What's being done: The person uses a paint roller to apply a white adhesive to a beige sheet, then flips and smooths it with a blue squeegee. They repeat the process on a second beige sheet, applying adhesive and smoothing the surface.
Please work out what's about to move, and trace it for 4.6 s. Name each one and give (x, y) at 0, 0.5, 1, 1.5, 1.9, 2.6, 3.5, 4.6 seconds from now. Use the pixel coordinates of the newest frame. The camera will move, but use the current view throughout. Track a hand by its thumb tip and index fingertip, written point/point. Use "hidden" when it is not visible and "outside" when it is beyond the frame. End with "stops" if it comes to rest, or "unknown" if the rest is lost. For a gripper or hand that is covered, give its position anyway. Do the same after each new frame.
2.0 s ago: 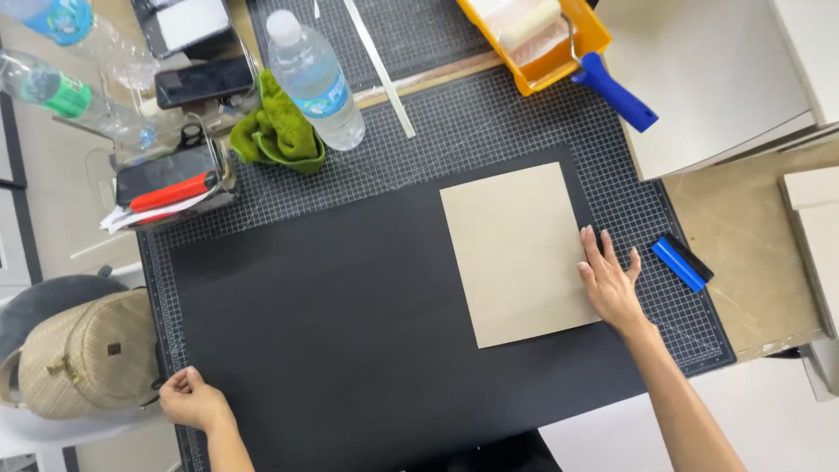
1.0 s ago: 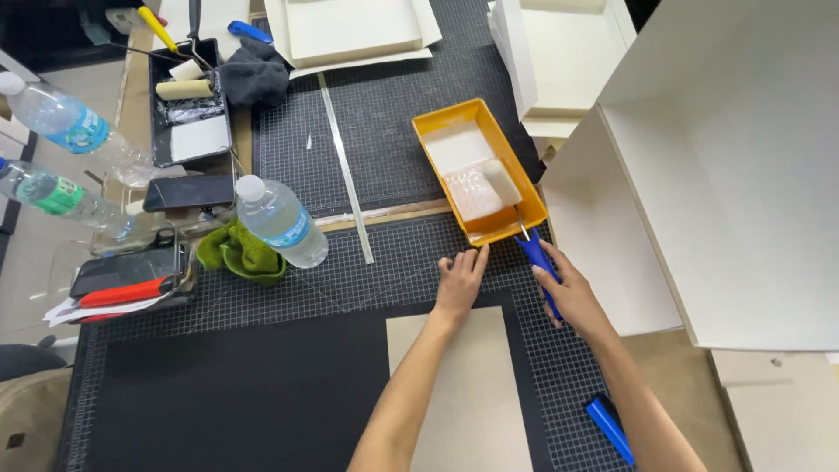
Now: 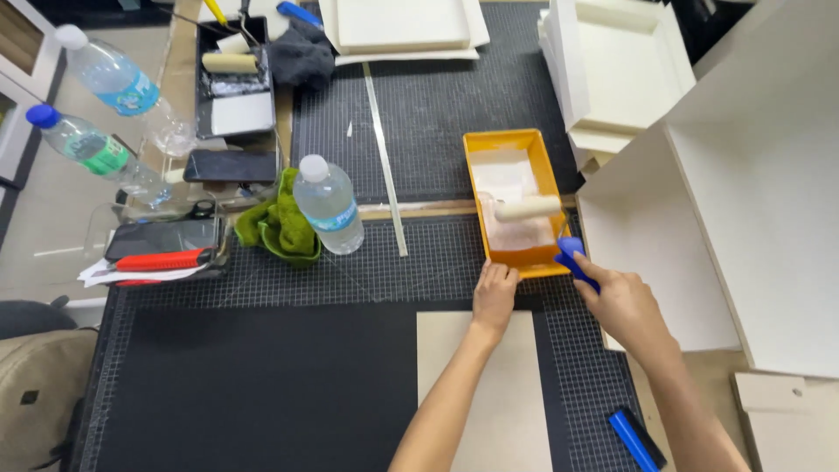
paint roller with blue handle: (566, 241) (544, 224) (552, 256) (544, 210) (568, 203) (551, 250) (574, 468) outside
left hand: (521, 279)/(515, 276) (518, 281)/(512, 278) (520, 282)/(512, 280) (519, 281)/(513, 277) (519, 281)/(513, 278) (514, 277)/(516, 278) outside/(416, 403) outside
right hand: (579, 285)/(575, 256) (547, 247)/(545, 231) (568, 287)/(560, 263) (552, 237)/(547, 215) (579, 263)/(588, 224) (579, 255)/(565, 253) outside outside

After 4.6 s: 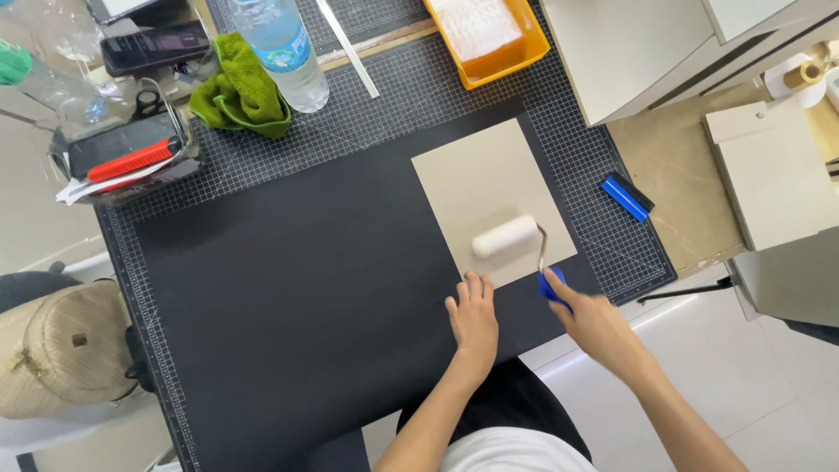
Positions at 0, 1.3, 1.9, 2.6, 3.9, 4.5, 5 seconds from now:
paint roller with blue handle: (541, 267) (550, 197) (544, 165) (584, 275) (508, 223) (477, 183) (471, 178)
left hand: (478, 306)/(483, 280) (491, 299)/(494, 276) (491, 304)/(492, 280) (489, 301)/(496, 277) (497, 304)/(495, 274) (496, 297)/(496, 275) (494, 294)/(495, 274)
right hand: (553, 307)/(543, 275) (552, 232)/(549, 205) (554, 193)/(545, 166) (590, 318)/(586, 281) (518, 253)/(510, 225) (482, 214)/(477, 182) (478, 209)/(471, 180)

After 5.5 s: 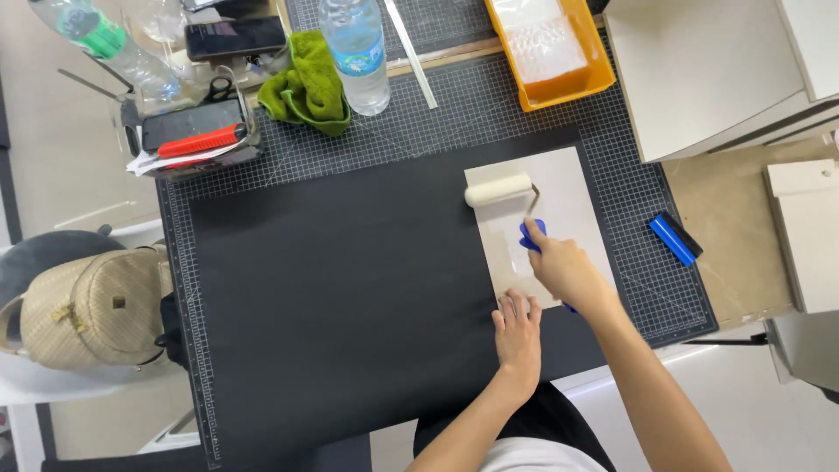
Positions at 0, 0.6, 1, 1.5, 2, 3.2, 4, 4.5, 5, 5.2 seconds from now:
paint roller with blue handle: (528, 218) (548, 309) (558, 339) (564, 355) (559, 338) (546, 189) (585, 274) (597, 296) (606, 314) (606, 300)
beige cardboard sheet: (540, 232) (540, 232) (540, 232) (543, 226) (540, 228) (536, 201) stops
left hand: (524, 323)/(530, 301) (475, 238)/(484, 219) (481, 225)/(491, 215) (484, 221)/(491, 218) (481, 222)/(490, 217) (495, 302)/(509, 280) (500, 300)/(513, 284) (504, 297)/(513, 282) stops
right hand: (533, 252)/(527, 227) (552, 360)/(551, 322) (566, 391)/(564, 345) (569, 413)/(564, 368) (564, 390)/(559, 348) (555, 226)/(553, 194) (588, 320)/(587, 288) (604, 343)/(601, 307) (618, 364)/(614, 327) (618, 348)/(614, 311)

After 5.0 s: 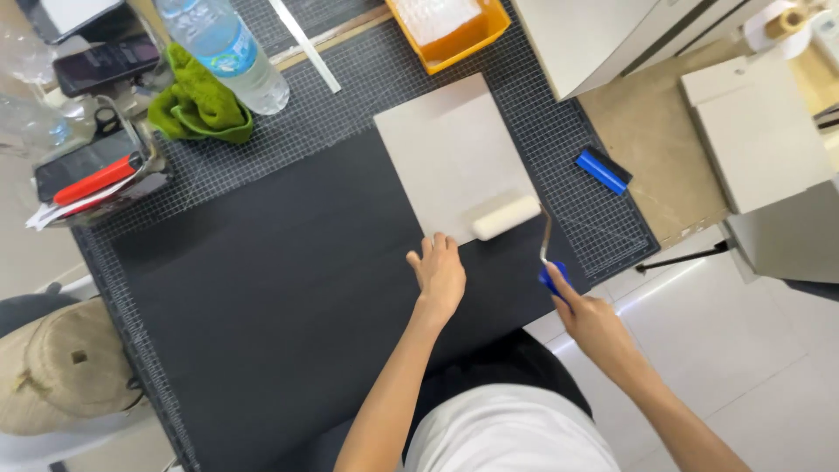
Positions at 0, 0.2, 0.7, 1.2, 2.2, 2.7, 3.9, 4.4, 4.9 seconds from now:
paint roller with blue handle: (545, 257) (542, 244) (542, 124) (504, 42) stops
beige cardboard sheet: (458, 161) (458, 161) (458, 161) (458, 161) (501, 210) (470, 197) (468, 178) stops
left hand: (443, 264)/(450, 244) (440, 263)/(449, 241) (443, 268)/(451, 249) (416, 239)/(409, 214) (377, 262)/(410, 240) (397, 219)/(405, 213) (407, 206)/(408, 198) stops
right hand: (557, 302)/(547, 268) (553, 288)/(543, 253) (550, 162)/(549, 117) (546, 155)/(529, 135) (580, 190)/(571, 173) (517, 160)/(526, 174) (512, 141)/(518, 154) stops

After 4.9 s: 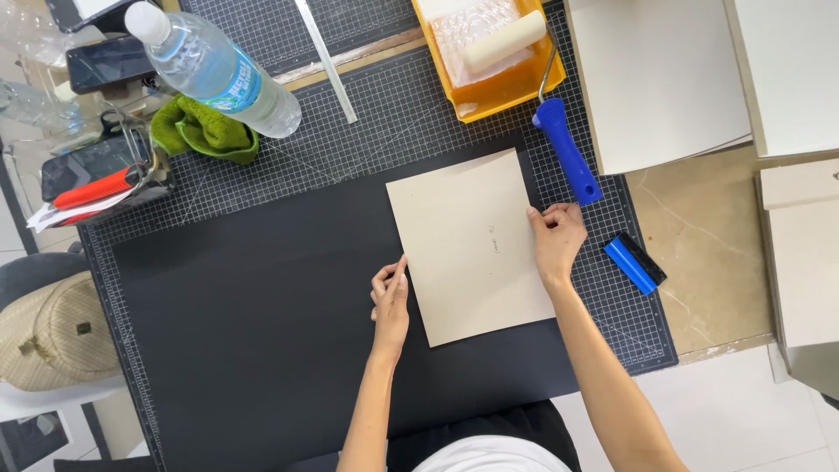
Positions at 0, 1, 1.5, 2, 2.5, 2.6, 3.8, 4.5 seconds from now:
beige cardboard sheet: (473, 246) (473, 244) (471, 240) (471, 239) (472, 240) (472, 241) (482, 252) (488, 257)
left hand: (400, 277)/(404, 259) (406, 280)/(395, 249) (409, 241)/(390, 191) (409, 241)/(391, 190) (410, 243)/(392, 192) (410, 244)/(392, 191) (396, 192)/(403, 177) (401, 194)/(414, 186)
right hand: (533, 211)/(537, 224) (561, 237)/(562, 249) (541, 315)/(558, 300) (539, 314)/(556, 299) (527, 315)/(557, 298) (521, 318)/(558, 298) (432, 346)/(452, 324) (438, 344)/(458, 323)

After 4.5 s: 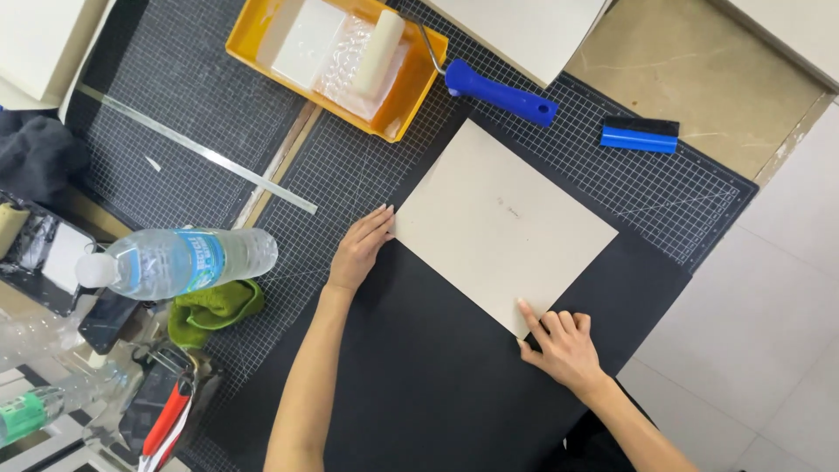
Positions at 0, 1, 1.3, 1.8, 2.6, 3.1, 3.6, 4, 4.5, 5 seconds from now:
left hand: (391, 233)/(395, 219) (392, 227)/(393, 213) (394, 224)/(392, 212) (393, 222)/(392, 211) (469, 202)/(461, 175) (490, 132)/(462, 109) (459, 181)/(408, 178) (480, 225)/(432, 226) (463, 211)/(407, 207) (561, 253)/(517, 248)
right hand: (521, 333)/(522, 302) (525, 331)/(518, 302) (524, 330)/(519, 301) (519, 330)/(516, 300) (550, 277)/(544, 259) (543, 251)/(539, 205) (540, 260)/(537, 214) (436, 181)/(431, 131) (533, 204)/(529, 177) (560, 194)/(563, 166)

